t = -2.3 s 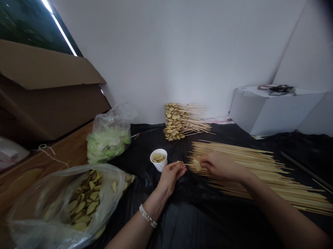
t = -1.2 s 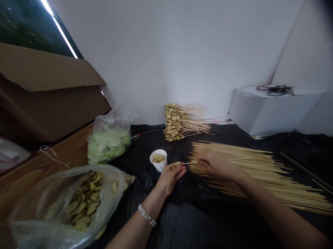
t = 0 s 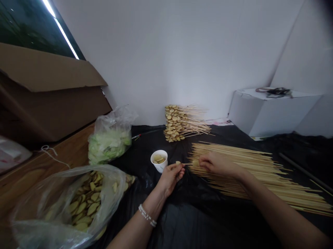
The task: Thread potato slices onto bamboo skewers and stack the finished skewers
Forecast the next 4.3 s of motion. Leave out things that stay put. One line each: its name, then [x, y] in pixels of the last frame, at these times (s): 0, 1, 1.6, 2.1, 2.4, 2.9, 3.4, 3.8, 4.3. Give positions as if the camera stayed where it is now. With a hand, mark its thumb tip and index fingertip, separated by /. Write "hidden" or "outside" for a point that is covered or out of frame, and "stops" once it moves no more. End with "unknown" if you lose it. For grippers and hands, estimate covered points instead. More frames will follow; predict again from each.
bamboo skewer with potato slices: [196, 164] [194, 164] [195, 163] [193, 162] [193, 166] [190, 165] [190, 166] [194, 157] [196, 161]
half-moon potato slice: [178, 163] [177, 164] [179, 161] [177, 161] [177, 162] [184, 163] [184, 164] [188, 155] [190, 160]
right hand: [203, 164]/[206, 170] [201, 164]/[202, 169] [200, 164]/[202, 168] [199, 163]/[200, 168] [199, 166]/[201, 172] [195, 165]/[196, 171] [194, 169]/[197, 172] [197, 158]/[200, 162] [199, 162]/[201, 165]

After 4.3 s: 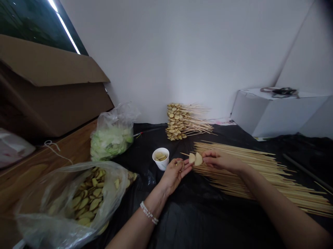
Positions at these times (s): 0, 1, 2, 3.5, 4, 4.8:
bamboo skewer with potato slices: [198, 159] [203, 162] [200, 164] [193, 162] stops
half-moon potato slice: [192, 158] [197, 163] [194, 164] [187, 162] [186, 163] [189, 161]
small potato slice: [180, 165] [182, 162] [180, 163] [175, 157] [175, 157] [177, 159]
left hand: [186, 162]/[183, 161] [182, 161]/[181, 158] [184, 161]/[182, 160] [178, 156]/[181, 164] [178, 156]/[181, 165] [181, 158]/[182, 160]
right hand: [202, 161]/[204, 164] [207, 163]/[209, 167] [206, 164]/[207, 169] [199, 165]/[201, 170] [197, 167]/[200, 170] [200, 162]/[202, 168]

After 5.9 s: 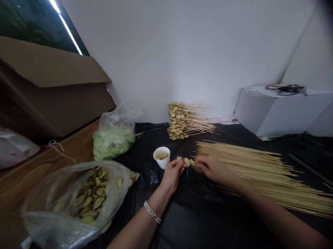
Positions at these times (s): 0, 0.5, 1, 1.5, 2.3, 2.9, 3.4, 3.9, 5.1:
bamboo skewer with potato slices: [193, 163] [193, 163] [195, 156] [194, 155] [194, 155] [195, 154] [197, 151] [198, 160] [199, 165]
half-moon potato slice: [187, 163] [187, 163] [190, 153] [190, 153] [189, 153] [190, 151] [192, 148] [194, 159] [195, 165]
small potato slice: [180, 159] [182, 160] [186, 150] [185, 150] [185, 151] [186, 148] [188, 146] [188, 157] [189, 164]
potato slice: hidden hidden hidden hidden hidden [173, 151] [186, 163] [181, 162] [181, 162]
left hand: [184, 159]/[185, 162] [185, 159]/[186, 168] [191, 162]/[191, 164] [158, 147]/[163, 152] [167, 153]/[168, 155] [174, 155]/[174, 148] [188, 162]/[185, 162] [182, 161]/[182, 158] [181, 159]/[182, 159]
right hand: [198, 165]/[200, 171] [197, 165]/[200, 171] [198, 159]/[201, 163] [198, 159]/[200, 163] [197, 159]/[200, 163] [198, 157]/[200, 161] [200, 155]/[202, 159] [203, 163]/[206, 167] [204, 167]/[208, 171]

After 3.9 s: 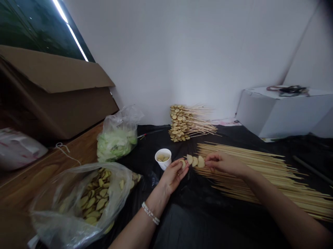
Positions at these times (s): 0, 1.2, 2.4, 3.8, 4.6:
bamboo skewer with potato slices: [200, 162] [200, 167] [195, 165] [194, 153] [187, 113]
half-moon potato slice: [195, 161] [196, 167] [190, 166] [190, 152] [184, 113]
small potato slice: [189, 159] [190, 166] [185, 164] [185, 150] [181, 111]
potato slice: [183, 164] [183, 164] [179, 163] [180, 149] [177, 109]
left hand: [183, 163]/[184, 160] [182, 161]/[184, 160] [181, 160]/[181, 162] [189, 163]/[189, 163] [197, 181]/[202, 178]
right hand: [205, 165]/[207, 169] [206, 169]/[210, 174] [200, 168]/[204, 174] [206, 157]/[206, 160] [196, 116]/[196, 118]

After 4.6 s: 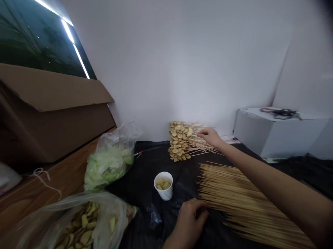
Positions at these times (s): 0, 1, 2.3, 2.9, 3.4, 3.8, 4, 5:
bamboo skewer with potato slices: [189, 131] [183, 128] stops
left hand: [206, 214]/[211, 210] [204, 216]/[212, 210] [204, 216]/[211, 210] [205, 211]/[210, 208] [213, 214]/[213, 215] [215, 216]/[212, 221] [215, 217]/[212, 221] [212, 217]/[211, 221]
right hand: [198, 135]/[198, 136] [187, 129]/[188, 130] [186, 134]/[185, 134] [214, 151]/[212, 153] [226, 176]/[222, 179] [228, 186]/[224, 188] [231, 194]/[226, 196] [224, 198]/[221, 197]

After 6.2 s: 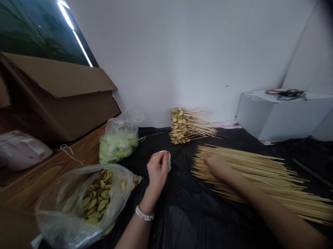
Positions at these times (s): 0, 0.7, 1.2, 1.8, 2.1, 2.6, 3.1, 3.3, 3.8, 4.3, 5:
white paper cup: [166, 160] [184, 163] [190, 166] [190, 165] [192, 162] [193, 161] [194, 158] [194, 158] [192, 157] [181, 158] [166, 158]
handful of potato slices: hidden [180, 164] [179, 168] [178, 172] [177, 169] [177, 170] [177, 168] [177, 168] [175, 171] hidden hidden
left hand: [169, 156]/[171, 156] [176, 158]/[178, 156] [176, 160]/[183, 160] [178, 162]/[186, 162] [174, 160]/[183, 160] [175, 160]/[183, 160] [178, 163]/[178, 159] [176, 162]/[179, 160] [176, 158]/[178, 162] [175, 160]/[173, 157] [159, 153]/[157, 152]
right hand: [209, 161]/[206, 160] [190, 174]/[191, 155] [198, 171]/[191, 157] [198, 169]/[191, 155] [195, 170]/[196, 157] [196, 167]/[195, 153] [196, 166]/[196, 153] [196, 166]/[196, 153] [194, 166]/[197, 151] [194, 168]/[195, 152] [196, 164]/[196, 151]

